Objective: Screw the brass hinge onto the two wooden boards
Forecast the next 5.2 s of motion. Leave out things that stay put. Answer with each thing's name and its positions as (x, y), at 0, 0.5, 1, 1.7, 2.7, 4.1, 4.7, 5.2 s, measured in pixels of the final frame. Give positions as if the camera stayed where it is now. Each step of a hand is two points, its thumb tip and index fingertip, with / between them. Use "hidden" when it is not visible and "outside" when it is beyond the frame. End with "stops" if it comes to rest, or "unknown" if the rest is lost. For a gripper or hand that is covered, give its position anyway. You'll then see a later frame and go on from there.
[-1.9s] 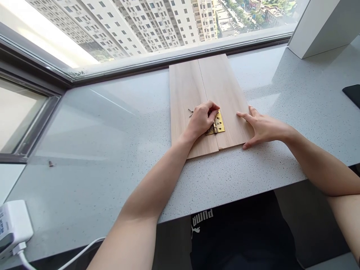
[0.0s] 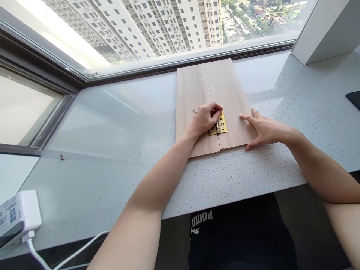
yellow and black screwdriver: hidden (254, 123) (240, 74) (223, 81) (224, 82) (224, 83) (216, 86) (217, 87)
right hand: (243, 152)/(240, 115) (245, 149)/(244, 113) (235, 73)/(230, 65) (215, 78)/(212, 70) (216, 78)/(216, 70) (219, 79)/(214, 69) (213, 83)/(206, 79) (215, 80)/(214, 78)

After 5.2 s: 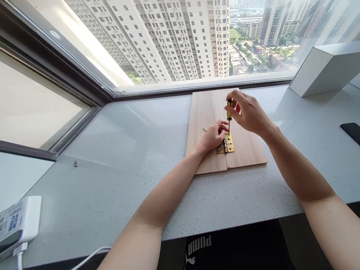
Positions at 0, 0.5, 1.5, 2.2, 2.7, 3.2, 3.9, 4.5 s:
right hand: (228, 108)/(227, 106) (227, 109)/(226, 109) (230, 109)/(218, 98) (224, 109)/(215, 101) (225, 106)/(215, 100) (227, 104)/(219, 103) stops

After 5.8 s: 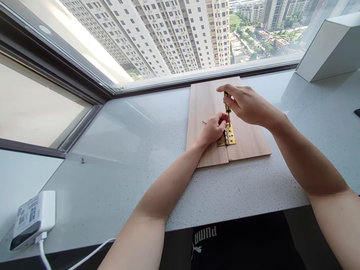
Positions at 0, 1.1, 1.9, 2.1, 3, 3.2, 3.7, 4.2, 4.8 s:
left hand: (225, 122)/(229, 121) (225, 122)/(229, 121) (194, 109)/(197, 108) (195, 110)/(198, 111) stops
right hand: (225, 98)/(216, 95) (229, 99)/(223, 100) (228, 99)/(215, 95) (223, 100)/(221, 100) (229, 99)/(215, 90) (221, 104)/(216, 98) (225, 104)/(215, 88) (225, 100)/(215, 93) (224, 100)/(211, 90)

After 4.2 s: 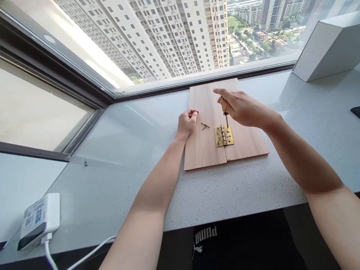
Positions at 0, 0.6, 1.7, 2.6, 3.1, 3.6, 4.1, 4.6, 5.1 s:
right hand: (222, 101)/(212, 95) (221, 102)/(208, 92) (218, 103)/(223, 106) (218, 102)/(220, 103) (225, 103)/(216, 102) (217, 103)/(226, 105) (225, 102)/(217, 100) (217, 102)/(226, 105) (221, 103)/(217, 103)

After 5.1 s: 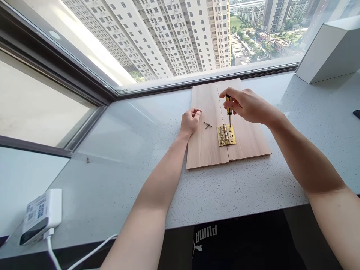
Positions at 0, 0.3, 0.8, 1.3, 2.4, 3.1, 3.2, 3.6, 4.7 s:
yellow and black screwdriver: (229, 108) (233, 109) (230, 108) (229, 108) (231, 108) (230, 108) (230, 107) (229, 100) (240, 88)
small metal screw: (210, 125) (210, 125) (210, 125) (210, 125) (210, 125) (210, 125) (210, 125) (210, 124) (228, 125)
left hand: (199, 111)/(202, 113) (198, 111)/(202, 113) (199, 111)/(201, 113) (199, 111)/(202, 113) (199, 112)/(202, 113) (209, 126)/(210, 123) (209, 126)/(210, 126) (211, 125)/(212, 128) (229, 124)/(228, 124)
right hand: (225, 103)/(221, 102) (222, 102)/(231, 105) (225, 102)/(219, 99) (222, 101)/(221, 104) (226, 100)/(231, 106) (223, 102)/(234, 105) (224, 103)/(233, 106) (225, 95)/(224, 98) (229, 74)/(237, 84)

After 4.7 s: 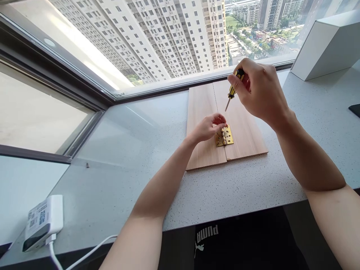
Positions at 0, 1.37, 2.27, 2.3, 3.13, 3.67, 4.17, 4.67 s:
yellow and black screwdriver: (233, 89) (231, 101) (227, 110) stops
left hand: (226, 125)/(225, 125) (228, 131)/(226, 124) (228, 131)/(226, 125) (228, 131)/(226, 125) (204, 113)/(202, 110) (193, 112)/(192, 115) stops
right hand: (222, 75)/(230, 85) (227, 93)/(229, 97) (226, 103)/(218, 104) (226, 103)/(217, 101) (222, 105)/(215, 101) (224, 103)/(223, 108) (218, 109)/(221, 108) (222, 106)/(222, 107)

